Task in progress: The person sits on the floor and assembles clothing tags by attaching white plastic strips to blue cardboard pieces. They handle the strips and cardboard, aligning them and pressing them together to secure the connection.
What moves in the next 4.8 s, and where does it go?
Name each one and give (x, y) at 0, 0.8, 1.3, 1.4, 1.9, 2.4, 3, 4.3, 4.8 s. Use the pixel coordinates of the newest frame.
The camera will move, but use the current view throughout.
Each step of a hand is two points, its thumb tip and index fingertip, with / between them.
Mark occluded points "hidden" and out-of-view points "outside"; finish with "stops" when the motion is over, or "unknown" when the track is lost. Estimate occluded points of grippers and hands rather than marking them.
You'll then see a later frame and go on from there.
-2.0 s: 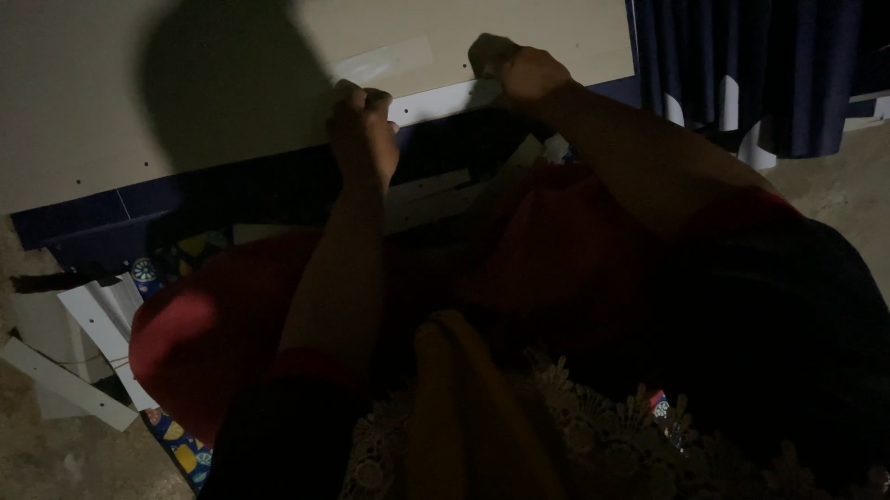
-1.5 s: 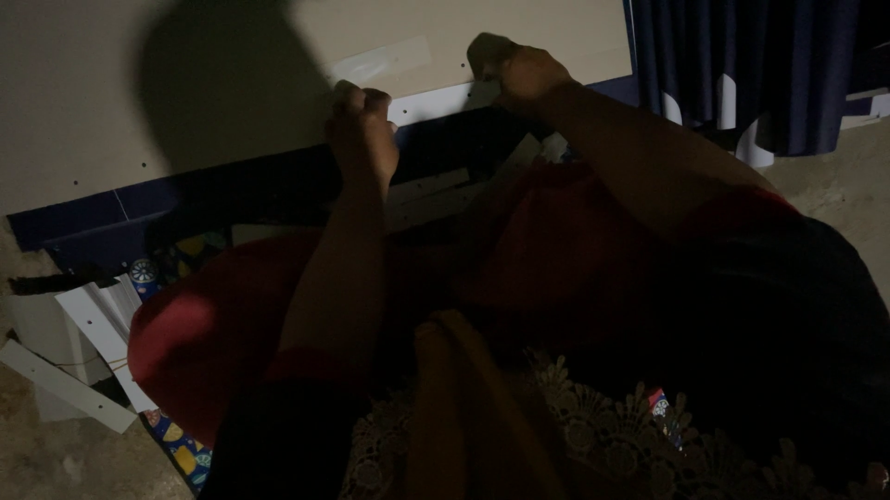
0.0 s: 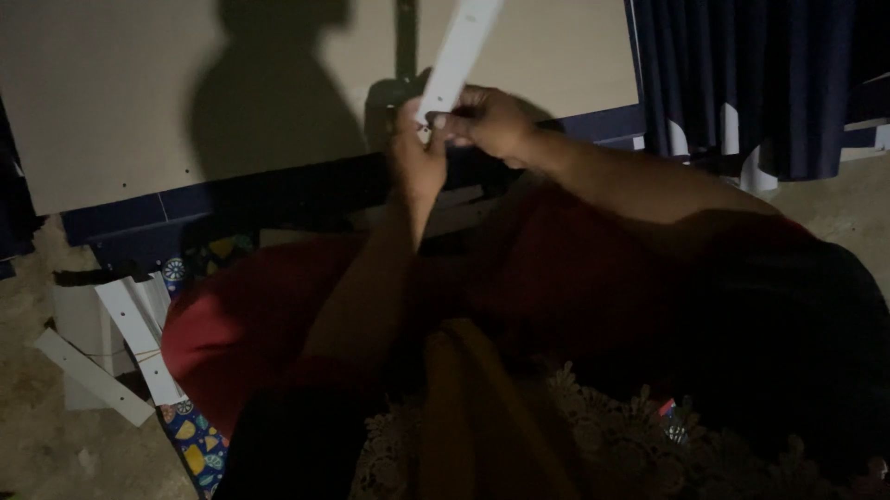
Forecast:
white strip with two holes: (460, 50) (453, 112) (454, 124) (454, 124) (457, 119) (452, 115) (450, 110) (439, 106) (430, 102)
left hand: (437, 119)/(424, 100) (391, 114)/(394, 112) (408, 140)/(409, 134) (410, 140)/(409, 132) (407, 142)/(405, 129) (428, 154)/(425, 118) (428, 155)/(425, 112) (410, 148)/(414, 114) (396, 146)/(402, 112)
right hand: (436, 122)/(431, 112) (511, 116)/(483, 106) (493, 120)/(475, 102) (497, 122)/(475, 105) (512, 113)/(509, 88) (510, 111)/(492, 94) (510, 109)/(493, 101) (506, 97)/(500, 80) (485, 100)/(496, 93)

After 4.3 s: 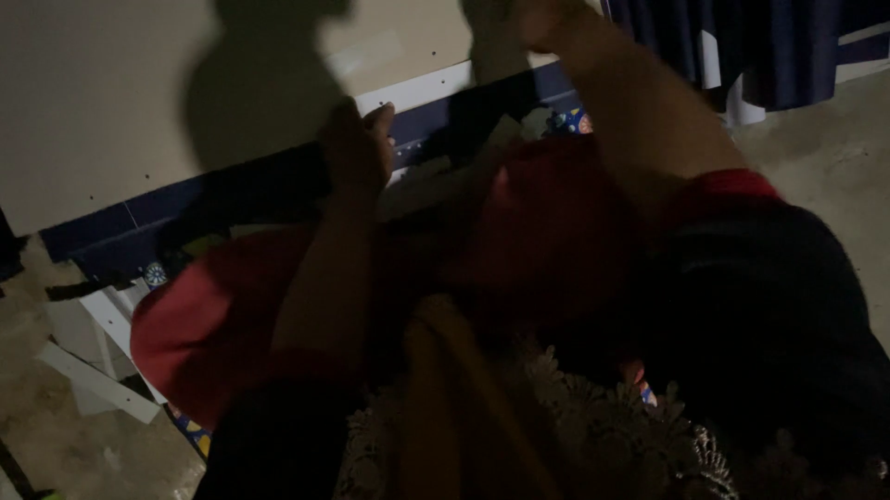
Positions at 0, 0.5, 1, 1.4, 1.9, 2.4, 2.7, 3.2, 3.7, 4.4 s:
white strip with two holes: (413, 90) (403, 88) (409, 84) (400, 82) (404, 83) (398, 86) (396, 87) (371, 105) (354, 113) (356, 110)
left hand: (388, 138)/(388, 102) (375, 137)/(376, 100) (387, 136)/(387, 94) (386, 128)/(373, 92) (385, 130)/(379, 89) (374, 126)/(365, 95) (371, 116)/(345, 95) (376, 141)/(339, 99) (377, 143)/(351, 106) (405, 150)/(370, 105)
right hand: (485, 71)/(477, 52) (464, 76)/(475, 67) (477, 82)/(484, 77) (476, 78)/(477, 73) (486, 72)/(484, 63) unknown

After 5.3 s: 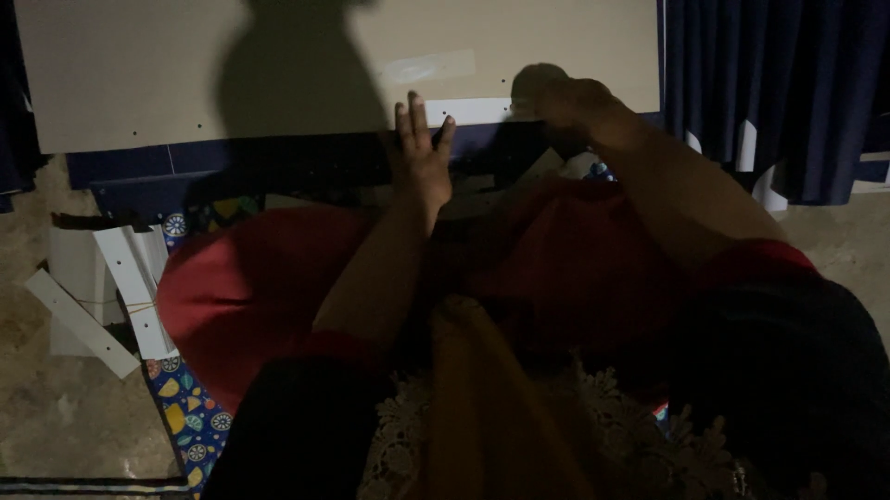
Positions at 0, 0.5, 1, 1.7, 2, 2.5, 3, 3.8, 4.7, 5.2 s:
white strip with two holes: (423, 68) (423, 68) (430, 74) (431, 80) (428, 12) (492, 16) (494, 29) outside (462, 0) (304, 58)
left hand: (433, 171)/(456, 119) (461, 167)/(495, 141) (455, 132)/(459, 91) (406, 108)/(380, 48) (420, 55)/(412, 32) (432, 60)/(465, 58) (421, 52)/(452, 51) (413, 31)/outside (380, 33)/outside (217, 91)/(183, 26)
right hand: (547, 128)/(515, 108) (555, 114)/(553, 106) (574, 111)/(578, 106) (565, 107)/(557, 96) (533, 40)/(517, 16) outside outside outside outside (407, 71)/(395, 3)

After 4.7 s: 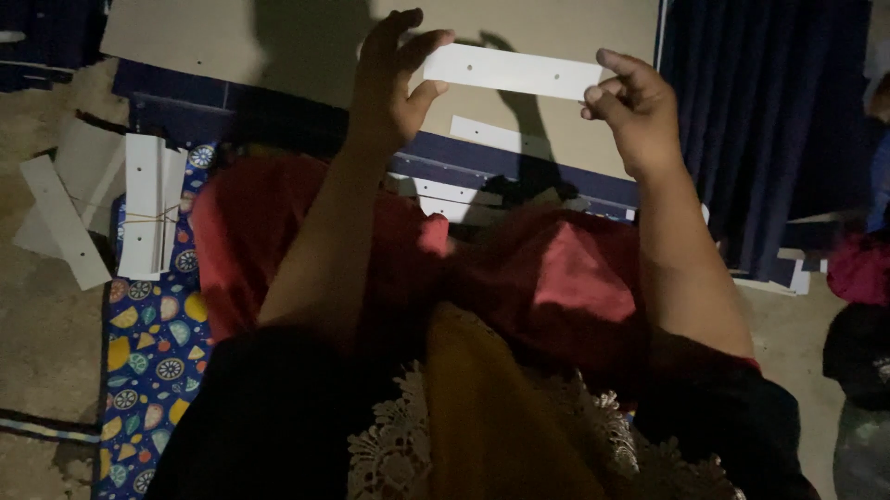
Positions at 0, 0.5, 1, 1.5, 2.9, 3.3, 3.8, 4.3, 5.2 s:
white strip with two holes: (513, 72) (383, 73) (293, 119) (301, 139) (313, 142) (325, 139) (328, 138) (328, 137) (322, 133)
left hand: (443, 75)/(443, 33) (302, 74)/(299, 18) (233, 130)/(217, 93) (239, 138)/(234, 106) (253, 136)/(237, 118) (271, 141)/(259, 123) (279, 141)/(272, 121) (285, 139)/(282, 127) (282, 136)/(274, 123)
right hand: (591, 89)/(603, 54) (458, 109)/(466, 57) (370, 132)/(361, 100) (359, 159)/(342, 129) (365, 156)/(361, 128) (373, 161)/(373, 135) (373, 159)/(369, 131) (373, 158)/(367, 131) (376, 158)/(360, 146)

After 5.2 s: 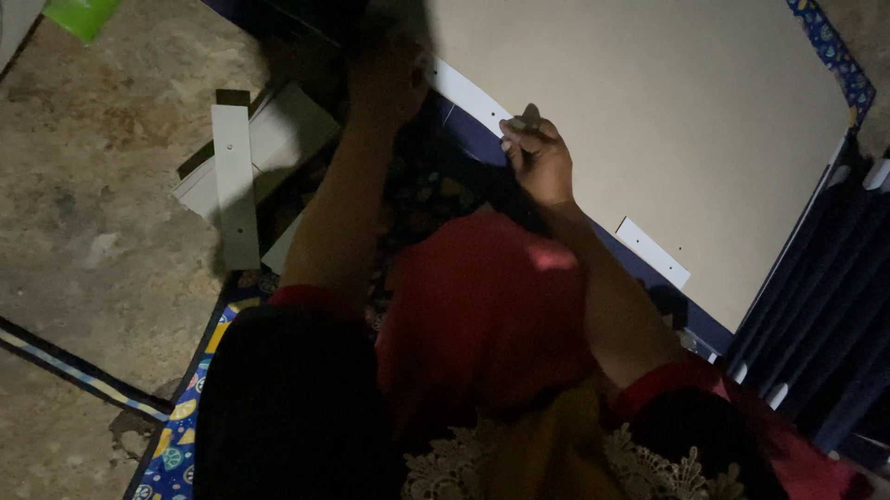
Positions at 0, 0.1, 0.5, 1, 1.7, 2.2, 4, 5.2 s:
white strip with two holes: (654, 253) (654, 253) (654, 253) (654, 253) (654, 253) (654, 253) (654, 253) (667, 226)
white strip with two holes: (466, 93) (467, 94) (467, 93) (465, 93) (460, 93) (463, 95) (434, 36) (434, 36)
left hand: (419, 74)/(417, 56) (418, 75)/(416, 54) (420, 75)/(421, 55) (402, 72)/(422, 51) (435, 78)/(422, 71) (463, 88)/(422, 69) (560, 225)/(579, 168) (580, 236)/(608, 195)
right hand: (508, 143)/(501, 125) (510, 140)/(503, 124) (510, 139)/(503, 122) (525, 139)/(523, 115) (514, 140)/(504, 117) (502, 134)/(486, 92) (693, 245)/(694, 226) (681, 281)/(667, 245)

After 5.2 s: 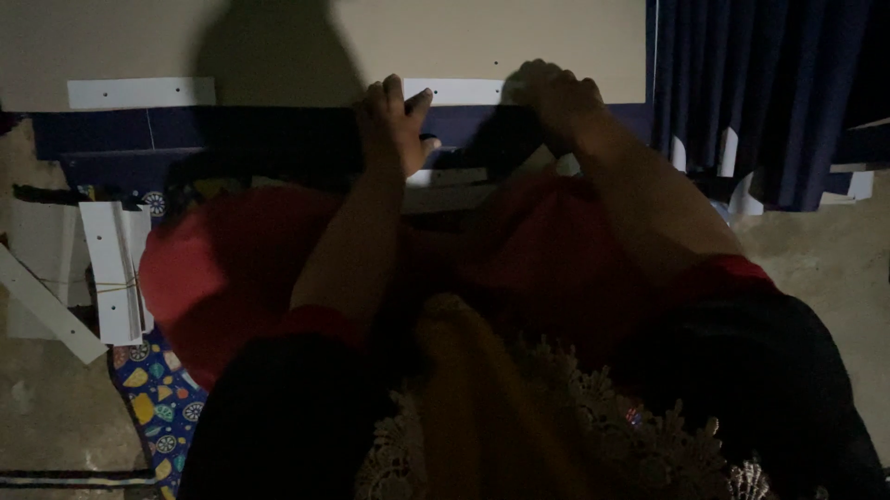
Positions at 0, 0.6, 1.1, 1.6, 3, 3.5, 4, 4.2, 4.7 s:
white strip with two holes: (464, 92) (472, 90) (475, 104) (485, 98) stops
left hand: (436, 148)/(425, 95) (454, 137)/(438, 90) (431, 135)/(435, 105) (435, 143)/(446, 97) (436, 142)/(451, 96) (436, 134)/(451, 96) (436, 141)/(452, 99) (435, 144)/(453, 95) (434, 142)/(465, 105)
right hand: (543, 124)/(512, 98) (508, 103)/(501, 73) (468, 121)/(464, 111) (561, 122)/(531, 81) (524, 113)/(520, 95) (479, 103)/(476, 89) (562, 136)/(529, 95) (566, 137)/(532, 95) (546, 116)/(528, 91)

